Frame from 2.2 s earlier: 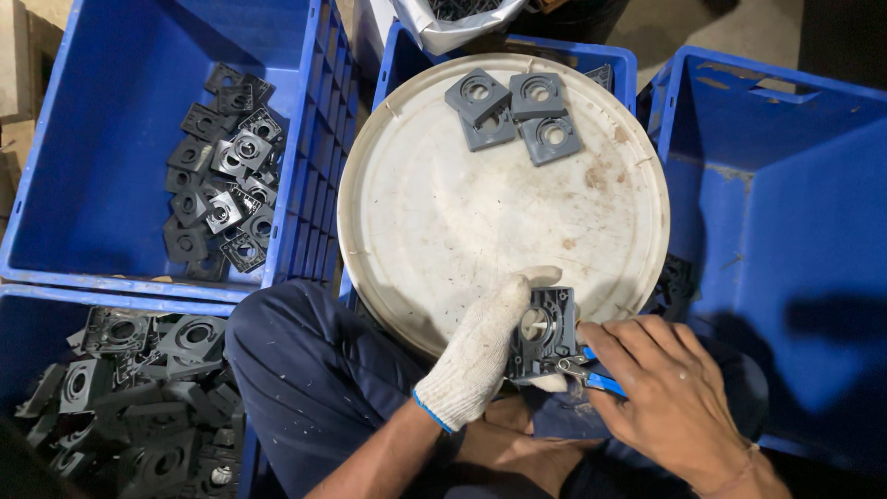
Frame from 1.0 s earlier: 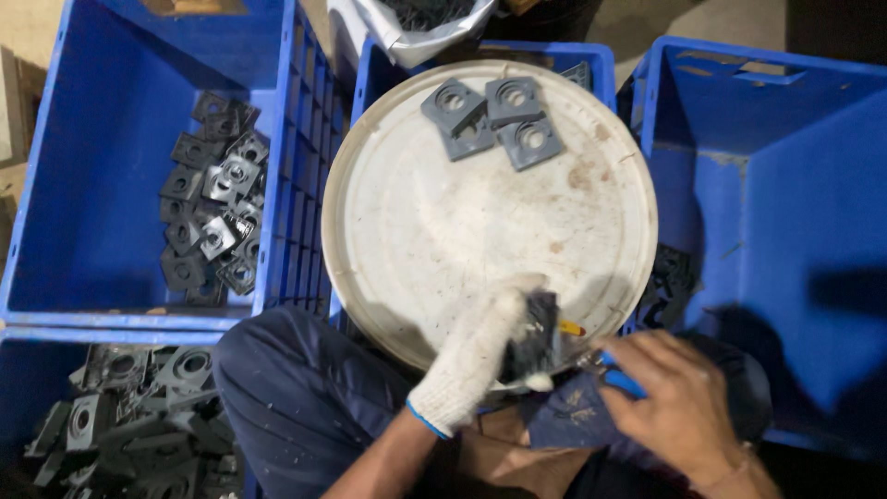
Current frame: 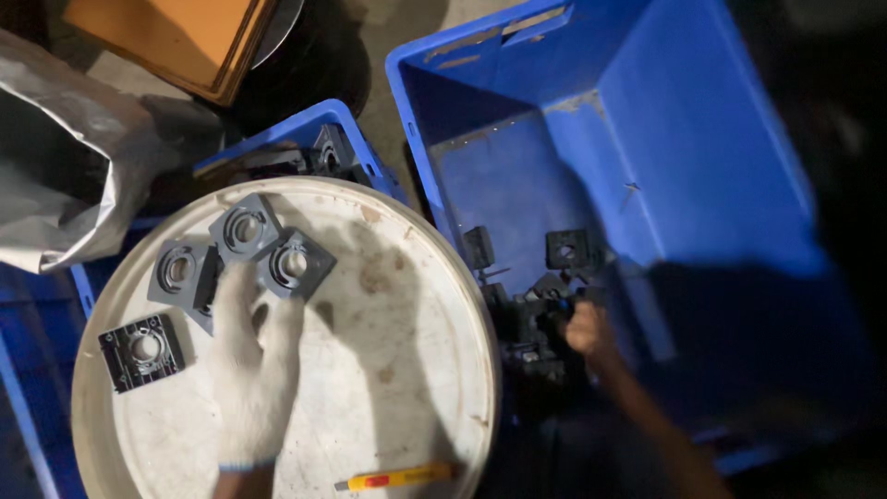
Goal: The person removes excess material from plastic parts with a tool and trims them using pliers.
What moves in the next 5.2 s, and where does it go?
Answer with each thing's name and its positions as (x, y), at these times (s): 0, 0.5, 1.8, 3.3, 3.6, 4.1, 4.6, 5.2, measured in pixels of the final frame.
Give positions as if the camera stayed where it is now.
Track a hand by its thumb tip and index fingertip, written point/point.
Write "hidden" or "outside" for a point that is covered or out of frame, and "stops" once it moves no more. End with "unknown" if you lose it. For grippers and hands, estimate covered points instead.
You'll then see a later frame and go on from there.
blue-handled cutting pliers: (582, 299) (622, 260) outside outside outside outside outside outside
gray square plastic part: hidden (580, 243) outside outside outside outside outside outside
gray square plastic part: hidden (567, 297) outside outside outside outside outside outside
left hand: (291, 311)/(247, 264) (358, 450)/(344, 403) outside outside outside outside outside outside
right hand: (555, 322)/(564, 325) (587, 272)/(597, 254) outside outside outside outside outside outside

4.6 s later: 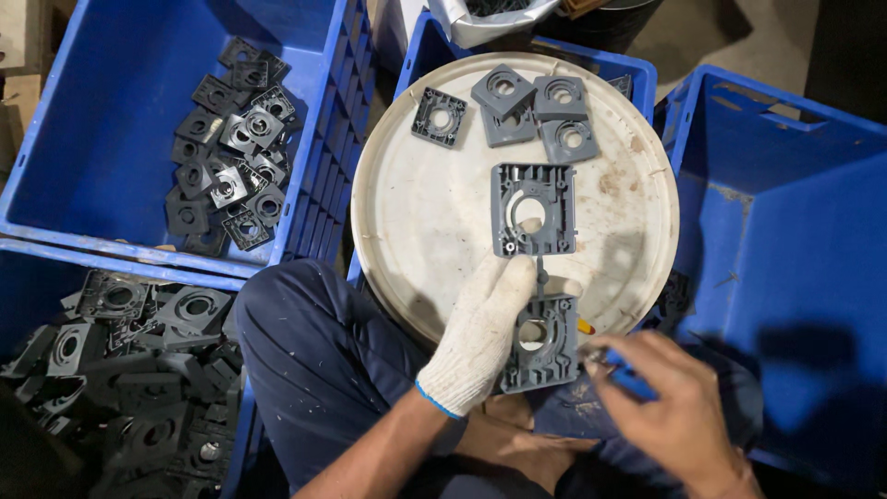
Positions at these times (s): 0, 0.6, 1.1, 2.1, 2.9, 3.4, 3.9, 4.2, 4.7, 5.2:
blue-handled cutting pliers: (617, 369) (526, 415) (597, 330) (646, 302) (599, 313) (585, 318) (782, 324) (765, 349) (680, 343) (727, 353)
gray square plastic part: (534, 209) (502, 221) (572, 256) (574, 337) (534, 308) (544, 337) (546, 155) stops
gray square plastic part: (539, 342) (528, 329) (516, 357) (476, 380) (490, 364) (505, 360) (483, 168) stops
thin gray plastic sprue: (541, 274) (520, 278) (550, 313) hidden (568, 322) (566, 319) outside hidden hidden hidden
left hand: (528, 260)/(552, 248) (508, 240)/(544, 259) (529, 287)/(538, 296) (544, 335)/(545, 342) (541, 336)/(572, 288) (574, 318)/(554, 300) outside outside (494, 197)/(491, 148) (574, 259)/(583, 205)
right hand: (596, 382)/(595, 341) (534, 418)/(521, 357) (595, 357)/(582, 312) (636, 316)/(611, 301) (601, 336)/(593, 278) (594, 336)/(588, 296) (752, 312)/(776, 305) (746, 342)/(760, 341) (661, 348)/(670, 360) (710, 344)/(724, 353)

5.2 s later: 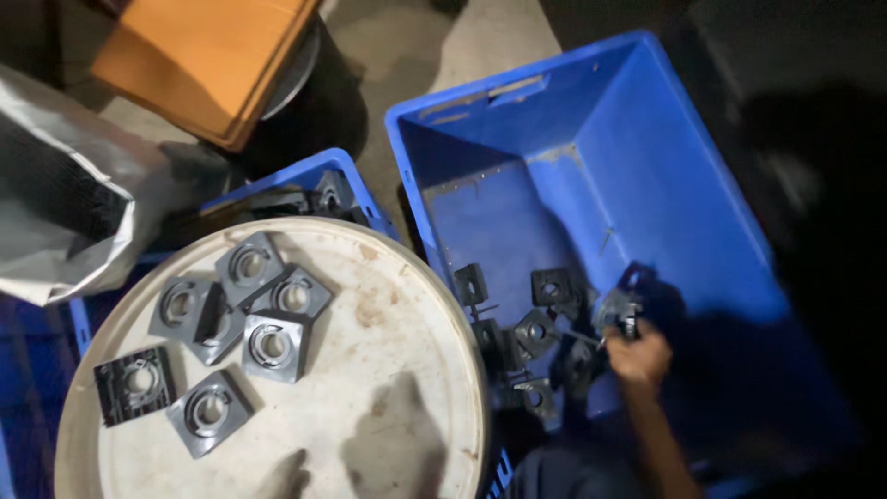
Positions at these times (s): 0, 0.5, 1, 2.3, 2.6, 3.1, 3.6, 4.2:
blue-handled cutting pliers: (629, 323) outside outside outside outside outside outside outside
gray square plastic part: (614, 310) (472, 358) (275, 401) (282, 423) (291, 425) (290, 423) (367, 368) (358, 452)
gray square plastic part: (575, 366) outside outside outside outside outside outside outside
left hand: (374, 440)/(337, 385) outside outside outside outside outside outside outside
right hand: (608, 327)/(628, 323) outside/(496, 489) outside outside outside outside outside outside

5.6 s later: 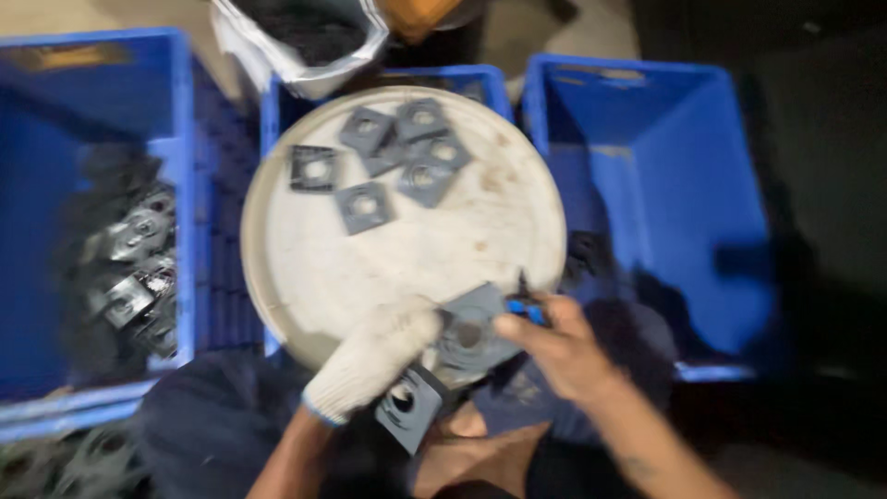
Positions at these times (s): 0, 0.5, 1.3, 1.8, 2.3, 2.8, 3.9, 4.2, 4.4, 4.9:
blue-handled cutting pliers: (525, 306) (540, 315) (492, 334) (555, 265) (680, 307) (613, 313) (595, 372) (528, 382) (518, 387) (506, 388)
gray square plastic part: (474, 330) (438, 324) (455, 345) (407, 194) stops
gray square plastic part: (409, 408) (414, 387) (427, 399) (379, 251) stops
gray square plastic part: hidden hidden hidden hidden hidden hidden (433, 218) (398, 231) (397, 240) (381, 244)
gray square plastic part: hidden hidden hidden hidden hidden hidden (471, 347) (445, 364) (438, 372) (429, 374)
thin gray plastic sprue: hidden (470, 327) (462, 356) (371, 204) hidden hidden hidden hidden hidden hidden
thin gray plastic sprue: hidden hidden hidden hidden hidden hidden (451, 280) (424, 296) (421, 300) (409, 297)
left hand: (428, 318)/(432, 333) (443, 343)/(445, 284) (455, 373)/(467, 312) (376, 190)/(374, 185) (342, 56)/(303, 24) unknown
right hand: (507, 325)/(501, 320) (515, 330)/(519, 295) (505, 356)/(484, 310) (544, 273)/(557, 250) (663, 306)/(673, 306) (601, 312)/(622, 323) (577, 382)/(567, 328) (536, 396)/(511, 333) (531, 400)/(503, 344) (523, 404)/(493, 344)

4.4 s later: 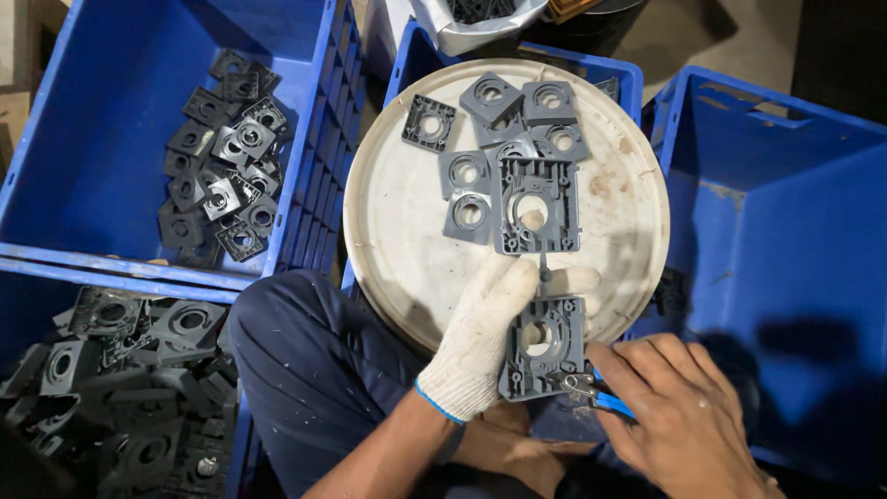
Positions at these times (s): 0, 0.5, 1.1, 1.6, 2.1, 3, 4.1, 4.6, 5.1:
blue-handled cutting pliers: (596, 391) (586, 388) (582, 393) (624, 378) (639, 372) (642, 328) (607, 327) stops
gray square plastic part: (536, 205) (526, 203) (534, 207) (556, 202) (542, 225) (585, 255) (539, 332) stops
gray square plastic part: (542, 347) (537, 345) (537, 350) (566, 334) (529, 345) (518, 358) (482, 389) (486, 385) (485, 380)
thin gray plastic sprue: (543, 272) (531, 265) (537, 269) (555, 269) (535, 288) hidden (572, 345) (573, 339) (567, 334)
left hand: (527, 265)/(550, 234) (521, 275)/(532, 224) (530, 280)/(543, 236) (539, 279)/(520, 226) (513, 257)/(529, 249) (546, 288)/(548, 288) (545, 355)/(571, 300) (547, 351)/(571, 303) (546, 346)/(563, 296)
right hand: (605, 408)/(593, 344) (597, 409)/(585, 340) (593, 413)/(584, 350) (578, 384)/(589, 341) (600, 383)/(605, 331) (614, 332)/(620, 312) (604, 350)/(593, 293) stops

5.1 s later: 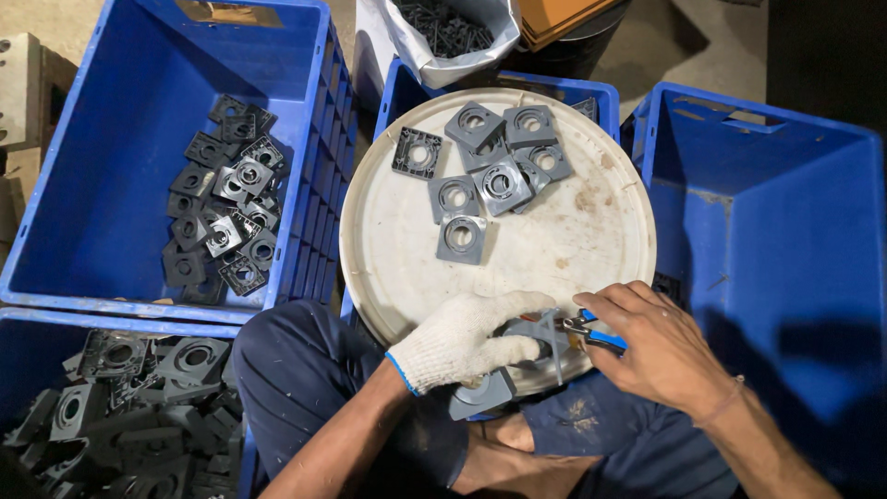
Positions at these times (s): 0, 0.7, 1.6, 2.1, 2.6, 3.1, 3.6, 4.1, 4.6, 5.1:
blue-handled cutting pliers: (593, 330) (594, 309) (747, 363) (634, 353) (597, 345) (689, 321) (667, 329) (610, 392) (614, 390) (592, 401)
gray square plastic part: (532, 337) hidden (453, 169) stops
gray square plastic part: (482, 392) (501, 340) (472, 218) stops
joined pair of gray plastic parts: hidden hidden hidden hidden hidden (661, 309) (594, 275) (515, 293) (526, 295) (527, 298)
thin gray plastic sprue: (554, 342) (532, 281) hidden hidden hidden hidden hidden hidden hidden hidden
left hand: (535, 355)/(550, 305) (532, 279)/(525, 262) (496, 266)/(512, 191) (512, 242)/(512, 187) (447, 302)/(438, 268) (481, 301)/(478, 274) (606, 269)/(632, 263) (464, 258)/(532, 272) (487, 271)/(540, 284) (494, 277)/(539, 291)
right hand: (594, 352)/(580, 297) (589, 323)/(593, 291) (724, 354)/(734, 363) (621, 355)/(628, 357) (595, 348)/(604, 355) (674, 321)/(680, 324) (648, 336)/(652, 318) (614, 412)/(600, 343) (616, 407)/(600, 356) (596, 421)/(579, 356)

